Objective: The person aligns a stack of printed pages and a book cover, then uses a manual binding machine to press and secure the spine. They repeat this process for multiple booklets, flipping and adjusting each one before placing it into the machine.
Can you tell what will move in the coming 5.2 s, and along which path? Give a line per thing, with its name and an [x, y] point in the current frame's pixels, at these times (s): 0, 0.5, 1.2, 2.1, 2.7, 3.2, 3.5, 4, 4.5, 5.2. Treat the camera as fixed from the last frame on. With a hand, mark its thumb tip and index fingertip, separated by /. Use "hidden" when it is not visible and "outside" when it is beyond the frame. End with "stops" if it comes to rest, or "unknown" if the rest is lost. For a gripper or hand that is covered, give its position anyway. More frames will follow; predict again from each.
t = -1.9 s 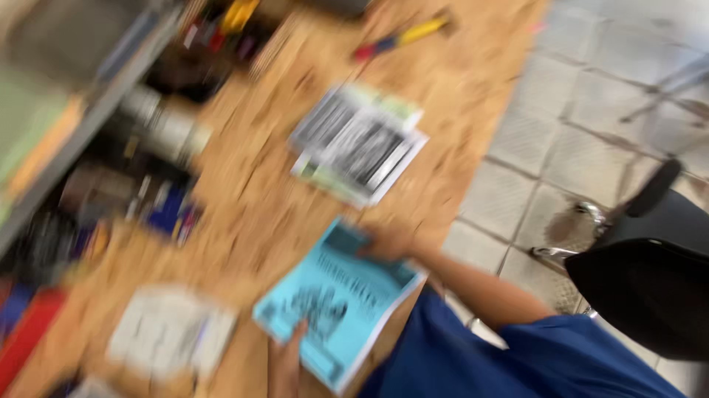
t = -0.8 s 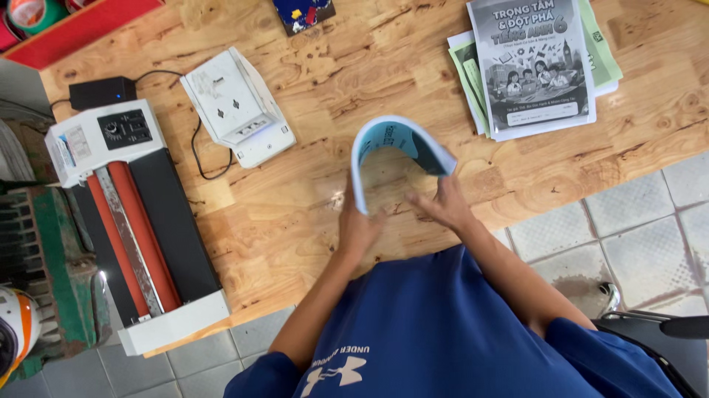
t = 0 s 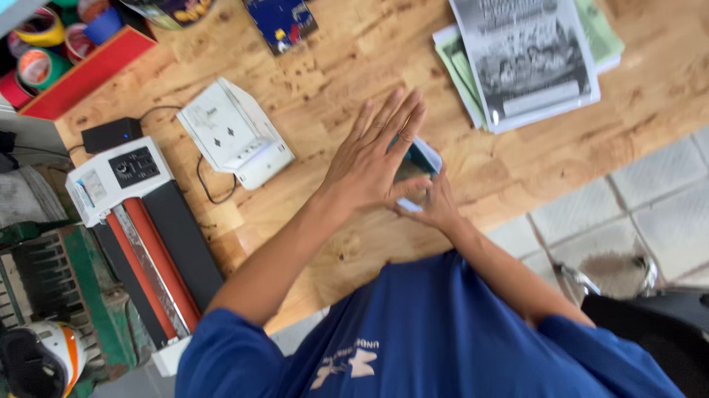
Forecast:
blue-covered IELTS booklet: [412, 164] [391, 153] [403, 148] [444, 165] [407, 153] [408, 163] [407, 175] [396, 164] [395, 156] [367, 191]
heavy-duty stapler with chipped blue base: [279, 20] [279, 20] [279, 20] [279, 20] [279, 20] [279, 20] [279, 20] outside [239, 53] [249, 94]
white TTL device: [234, 133] [234, 133] [234, 133] [234, 133] [234, 133] [213, 131] [158, 95] stops
left hand: [434, 183]/[422, 91] [393, 147]/[389, 99] [383, 183]/[377, 168] [473, 253]/[483, 124] [399, 200]/[386, 93] [235, 148]/[204, 78] [209, 7]/outside outside [250, 90]/[294, 86] [320, 195]/[320, 178]
right hand: [389, 205]/[423, 149] [388, 208]/[424, 148] [421, 187]/[442, 148] [406, 196]/[448, 146] [399, 198]/[449, 138] [392, 197]/[440, 137] [390, 200]/[425, 148] [379, 193]/[418, 139] [377, 195]/[422, 134] [426, 187]/[420, 166]

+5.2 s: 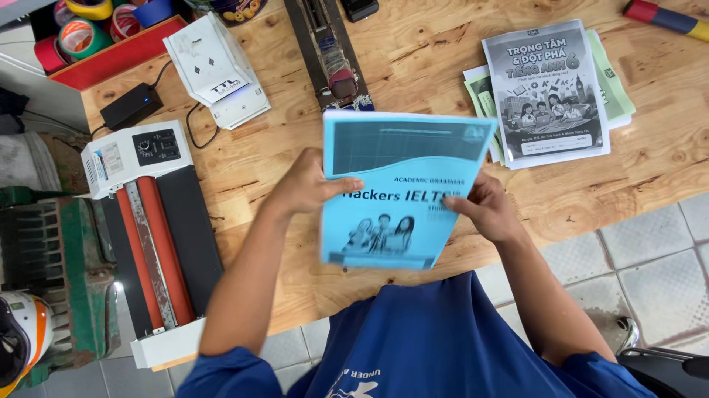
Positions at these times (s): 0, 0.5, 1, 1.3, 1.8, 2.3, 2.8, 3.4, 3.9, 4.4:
blue-covered IELTS booklet: [399, 190] [400, 211] [401, 215] [397, 195] [379, 175] [401, 185] [423, 191] [368, 166] [333, 258] [398, 226]
left hand: [357, 187]/[356, 172] [394, 185]/[395, 173] [338, 213]/[344, 201] [334, 225]/[326, 224] [333, 210]/[330, 209] [396, 265]/[374, 209] [425, 226]/[428, 142] [363, 232]/[355, 222] [311, 243]/[315, 226] [271, 190]/[360, 186]
right hand: [454, 194]/[448, 175] [446, 168]/[437, 156] [445, 188]/[440, 179] [451, 195]/[451, 184] [432, 184]/[431, 173] [396, 237]/[426, 192] [396, 232]/[433, 182] [421, 198]/[437, 173] [455, 211]/[466, 153] [445, 185]/[436, 173]

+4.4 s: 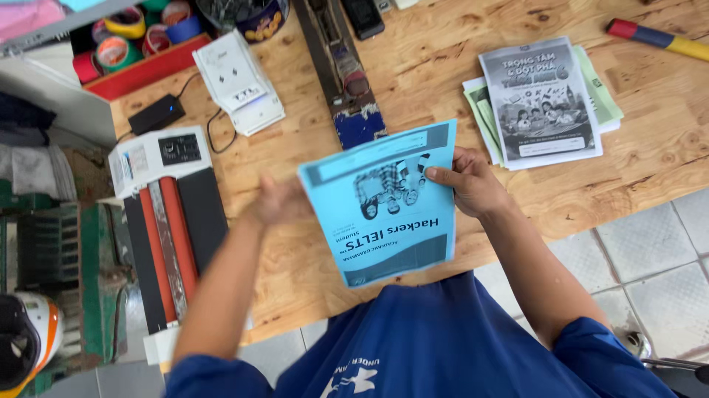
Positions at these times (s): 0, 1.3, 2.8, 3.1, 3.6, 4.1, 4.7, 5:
blue-covered IELTS booklet: [385, 205] [405, 180] [379, 183] [372, 196] [373, 199] [375, 197] [345, 172] [346, 166]
left hand: [271, 163]/[349, 165] [428, 223]/[440, 103] [320, 215]/[318, 214] [322, 230]/[317, 222] [325, 232]/[323, 222] [321, 235]/[319, 228] [298, 185]/[301, 186] [299, 180]/[301, 183]
right hand: [429, 171]/[421, 162] [382, 215]/[412, 165] [438, 190]/[440, 186] [427, 179]/[430, 161] [430, 170]/[434, 150] [435, 166]/[431, 162] [395, 136]/[395, 136] [393, 133]/[397, 124]

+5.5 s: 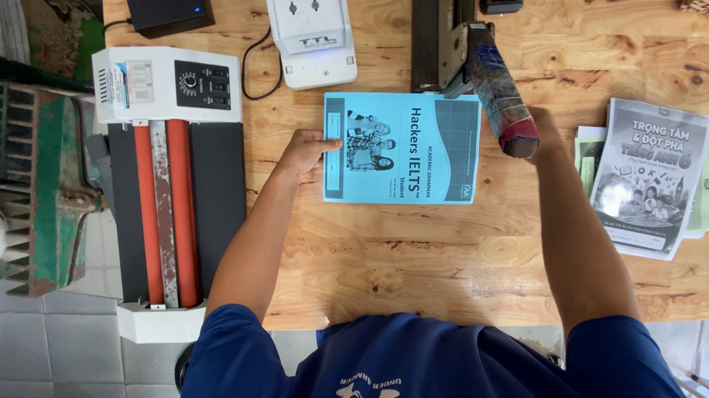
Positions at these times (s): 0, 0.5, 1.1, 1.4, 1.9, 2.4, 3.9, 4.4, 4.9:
blue-covered IELTS booklet: [401, 148] [399, 145] [401, 163] [396, 218] [454, 305] [443, 263] [474, 285] [428, 238] [415, 226]
heavy-duty stapler with chipped blue base: [460, 61] [451, 56] [470, 83] stops
left hand: [340, 143]/[342, 143] [339, 141]/[340, 142] [342, 164]/[343, 164] [355, 211]/[358, 205] [421, 342]/[412, 330] [383, 263]/[385, 253] outside/[591, 294] [428, 237]/[419, 225] [332, 219]/[335, 210]
right hand: [515, 104]/[507, 103] [482, 106]/[480, 81] [475, 140]/[484, 132] [506, 206]/[536, 168] [471, 293]/[469, 282] [520, 261]/[517, 250] [409, 271]/[466, 230] [443, 275]/[494, 227] [502, 251]/[500, 231]

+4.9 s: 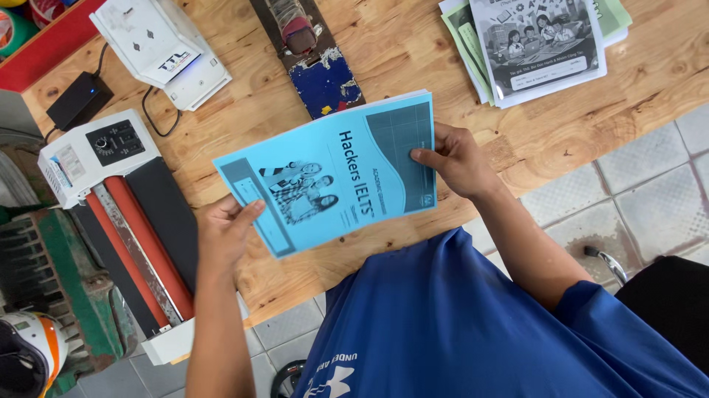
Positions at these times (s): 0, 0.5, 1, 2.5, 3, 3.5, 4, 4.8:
blue-covered IELTS booklet: [332, 174] [356, 171] [354, 180] [346, 150] [344, 143] [366, 141] [396, 153] [362, 144]
left hand: [262, 202]/[263, 194] [296, 216]/[294, 206] [305, 224]/[299, 213] [301, 209]/[297, 202] [308, 202]/[305, 199] [392, 221]/[360, 171] [412, 199]/[416, 93] [382, 222]/[331, 182]
right hand: [417, 156]/[406, 140] [413, 138]/[409, 127] [415, 140]/[408, 116] [414, 118]/[416, 94] [419, 131]/[420, 131] [370, 215]/[404, 145] [372, 196]/[408, 136] [390, 189]/[413, 145]

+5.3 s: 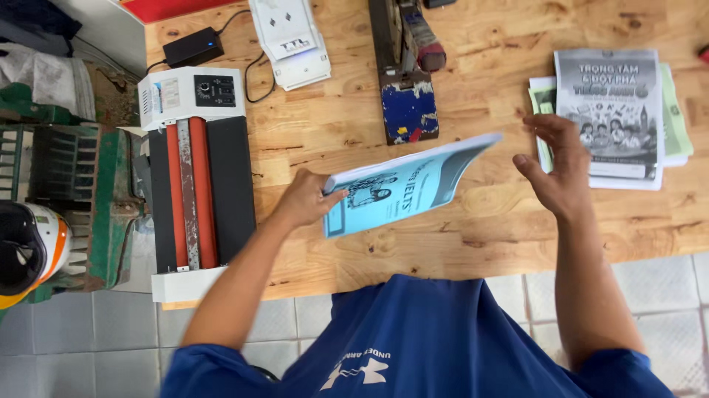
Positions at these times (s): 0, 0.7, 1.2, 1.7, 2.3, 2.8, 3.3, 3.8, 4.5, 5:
blue-covered IELTS booklet: [399, 188] [397, 192] [412, 167] [403, 167] [402, 165] [387, 183] [378, 171] [396, 163] [396, 176] [398, 155]
left hand: [347, 190]/[333, 190] [341, 210]/[351, 186] [400, 212]/[372, 178] [394, 200]/[363, 94] [427, 155]/[415, 98] [369, 150]/[358, 151] [297, 171]/[299, 162] [324, 187]/[319, 177] [336, 201]/[335, 188] [336, 195]/[334, 189]
right hand: [513, 152]/[536, 119] [445, 157]/[439, 142] [406, 212]/[428, 167] [385, 207]/[419, 163] [386, 204]/[419, 161] [411, 230]/[444, 169] [461, 184]/[459, 170] [459, 172]/[462, 168] [461, 160]/[472, 136] [468, 165]/[469, 161]

